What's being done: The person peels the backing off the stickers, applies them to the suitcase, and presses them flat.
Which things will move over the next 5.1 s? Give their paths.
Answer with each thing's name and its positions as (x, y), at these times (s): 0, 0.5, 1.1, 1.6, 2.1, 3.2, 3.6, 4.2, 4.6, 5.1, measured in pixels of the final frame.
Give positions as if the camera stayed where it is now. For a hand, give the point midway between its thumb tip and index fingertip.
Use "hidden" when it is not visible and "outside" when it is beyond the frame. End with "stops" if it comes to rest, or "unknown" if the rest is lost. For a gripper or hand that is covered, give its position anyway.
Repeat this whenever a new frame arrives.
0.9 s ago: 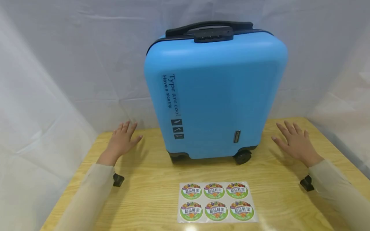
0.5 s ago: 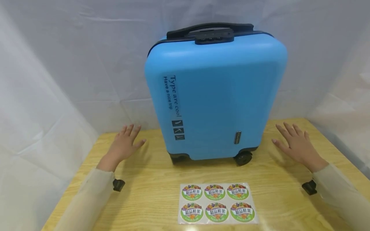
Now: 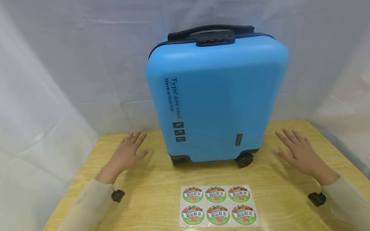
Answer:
left hand: (144, 141) (150, 150) (158, 162) (165, 170) (175, 178) (180, 186) (180, 188) (180, 188) stops
right hand: (268, 140) (265, 150) (256, 162) (240, 170) (226, 179) (206, 187) (195, 189) (190, 190) (190, 192) (189, 193)

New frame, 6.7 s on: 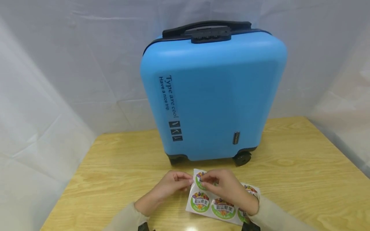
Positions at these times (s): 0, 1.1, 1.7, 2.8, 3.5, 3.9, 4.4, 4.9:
white sticker backing sheet: (224, 198) (222, 193) (220, 194) (219, 193) (222, 192) (221, 190) stops
right hand: (195, 180) (194, 181) (195, 182) (195, 181) (196, 180) (197, 179) (203, 178) (209, 175)

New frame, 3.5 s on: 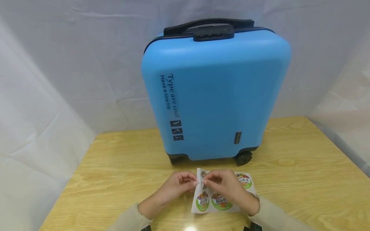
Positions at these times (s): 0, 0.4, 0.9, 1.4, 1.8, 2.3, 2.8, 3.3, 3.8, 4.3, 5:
oval fruit label sticker: (204, 179) (202, 178) (206, 178) (210, 176) (212, 176) (215, 175) (217, 172) (216, 172) (214, 169) (208, 166) (210, 161)
left hand: (194, 180) (190, 180) (186, 180) (186, 178) (184, 177) (183, 178) (182, 178) (178, 179) (179, 175) (197, 167) (205, 161)
right hand: (197, 180) (198, 179) (204, 178) (210, 175) (213, 174) (216, 173) (220, 171) (220, 171) (218, 168) (213, 164) (208, 165)

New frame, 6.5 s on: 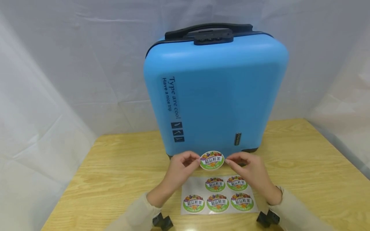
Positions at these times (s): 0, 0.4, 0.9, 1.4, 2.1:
oval fruit label sticker: (212, 160) (211, 159) (210, 154) (206, 143) (207, 131)
left hand: (196, 160) (195, 159) (193, 154) (190, 143) (189, 133)
right hand: (220, 159) (218, 156) (217, 153) (214, 143) (215, 132)

